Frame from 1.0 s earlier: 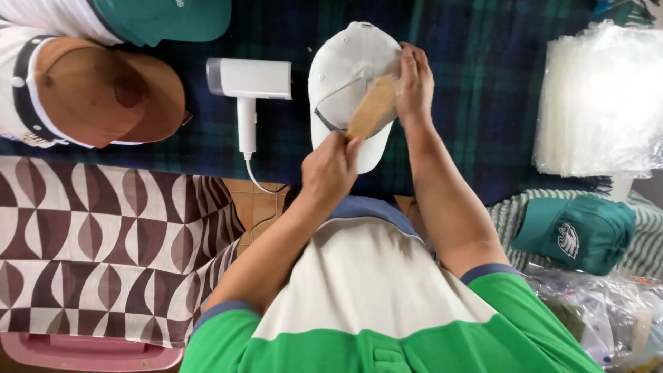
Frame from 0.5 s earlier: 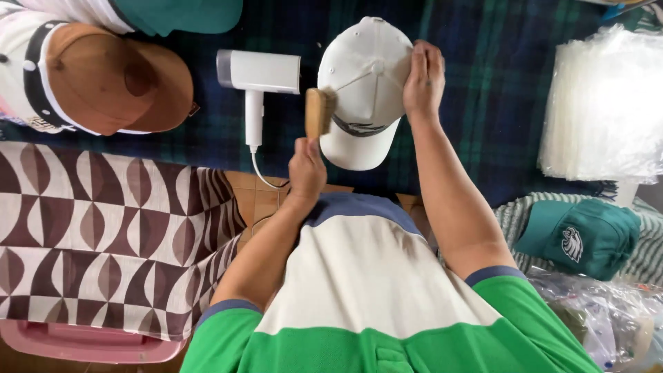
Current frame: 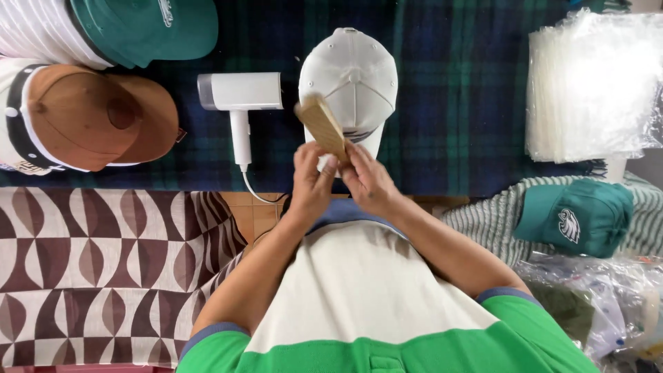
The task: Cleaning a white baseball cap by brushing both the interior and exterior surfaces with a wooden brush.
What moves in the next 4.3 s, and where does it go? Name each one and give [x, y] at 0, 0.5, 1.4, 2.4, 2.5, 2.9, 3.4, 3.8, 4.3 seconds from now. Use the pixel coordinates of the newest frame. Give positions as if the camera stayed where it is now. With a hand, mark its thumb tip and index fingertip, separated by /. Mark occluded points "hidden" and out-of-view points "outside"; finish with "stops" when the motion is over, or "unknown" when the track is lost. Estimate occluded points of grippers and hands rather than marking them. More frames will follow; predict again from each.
wooden brush: [323, 127] [318, 149] [402, 152] [310, 171] [320, 151] [413, 150] [437, 117] [426, 89] [360, 117]
left hand: [333, 158]/[331, 154] [265, 144]/[304, 145] [307, 150]/[311, 150] [269, 150]/[308, 153] [266, 152]/[308, 155] [311, 154]/[312, 153] [310, 154]/[313, 153] [310, 154]/[313, 153] [320, 57]/[319, 43]
right hand: [346, 166]/[342, 149] [336, 171]/[340, 160] [411, 165]/[414, 160] [332, 181]/[340, 179] [336, 175]/[345, 175] [419, 170]/[428, 165] [435, 147]/[444, 145] [418, 126]/[416, 131] [386, 146]/[390, 148]

